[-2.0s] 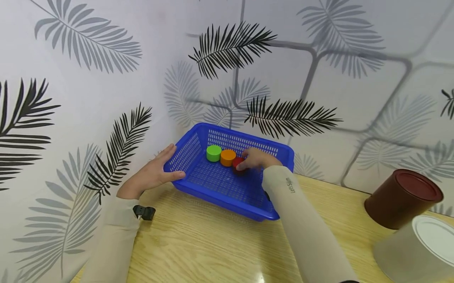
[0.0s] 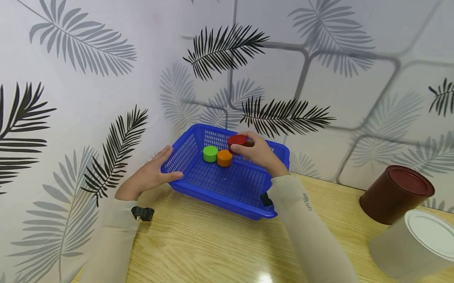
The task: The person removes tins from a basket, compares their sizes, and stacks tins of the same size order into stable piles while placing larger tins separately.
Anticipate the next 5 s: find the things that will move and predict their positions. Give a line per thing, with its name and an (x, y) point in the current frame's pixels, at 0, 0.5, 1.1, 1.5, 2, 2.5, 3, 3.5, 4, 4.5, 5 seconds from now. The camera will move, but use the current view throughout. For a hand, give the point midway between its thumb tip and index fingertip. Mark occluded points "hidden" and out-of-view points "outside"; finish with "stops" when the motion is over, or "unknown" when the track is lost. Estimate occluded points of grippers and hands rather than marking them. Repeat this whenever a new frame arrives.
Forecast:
small red round tin: (237, 143) (241, 140) (253, 139) (275, 147) (304, 163) (317, 172) (314, 178) stops
right hand: (234, 141) (238, 139) (249, 137) (268, 144) (297, 159) (310, 167) (308, 173) (308, 175) (309, 176) (310, 175) (311, 173)

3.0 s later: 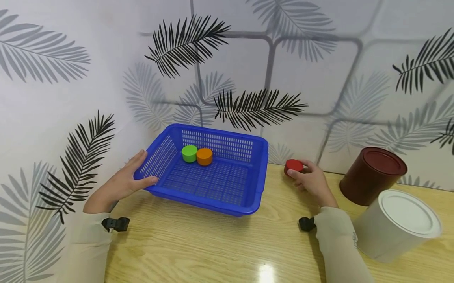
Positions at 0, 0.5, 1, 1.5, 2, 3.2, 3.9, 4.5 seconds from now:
right hand: (289, 162) (289, 165) (290, 166) (291, 165) (292, 162) (277, 147) (256, 150) (244, 137)

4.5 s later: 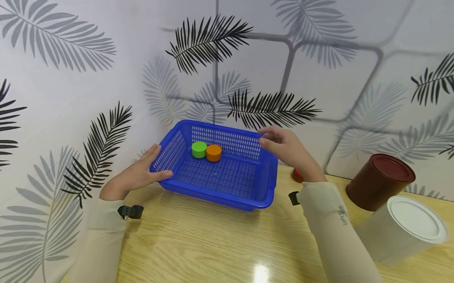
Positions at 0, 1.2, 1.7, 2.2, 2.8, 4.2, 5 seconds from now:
small orange round tin: (214, 153) (214, 153) (214, 153) (212, 156) (210, 157) (223, 136) (248, 138)
right hand: (257, 138) (218, 139) (217, 149) (214, 155) (212, 155) (221, 135) (244, 138)

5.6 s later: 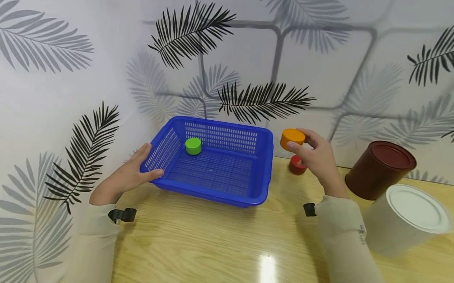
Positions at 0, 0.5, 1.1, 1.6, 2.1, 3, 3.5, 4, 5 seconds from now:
small orange round tin: (292, 140) (305, 148) (303, 155) stops
right hand: (286, 137) (300, 145) (297, 152) (297, 154) (296, 154) (297, 153) (296, 153) (298, 158) (310, 138)

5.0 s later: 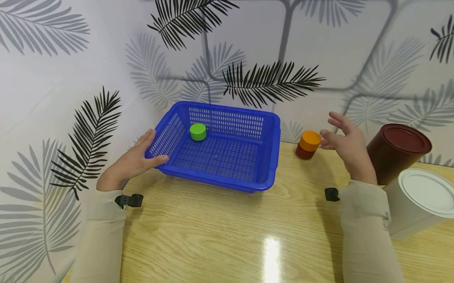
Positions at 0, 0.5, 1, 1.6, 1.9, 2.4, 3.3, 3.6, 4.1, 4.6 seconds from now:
small green round tin: (198, 132) (198, 132) (198, 132) (198, 132) (198, 132) (198, 132) (191, 135) (186, 139) (186, 142) (189, 128)
right hand: (319, 123) (302, 119) (270, 110) (228, 101) (215, 100) (207, 108) (197, 130) (193, 137) (191, 140) (193, 127)

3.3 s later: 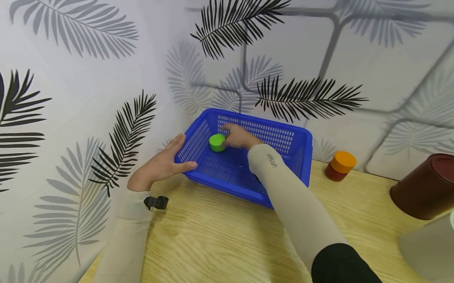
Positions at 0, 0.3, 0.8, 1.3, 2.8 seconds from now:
small green round tin: (217, 142) (212, 146) (212, 148) (218, 135) (281, 129)
right hand: (223, 138) (218, 144) (215, 147) (220, 134) (275, 129)

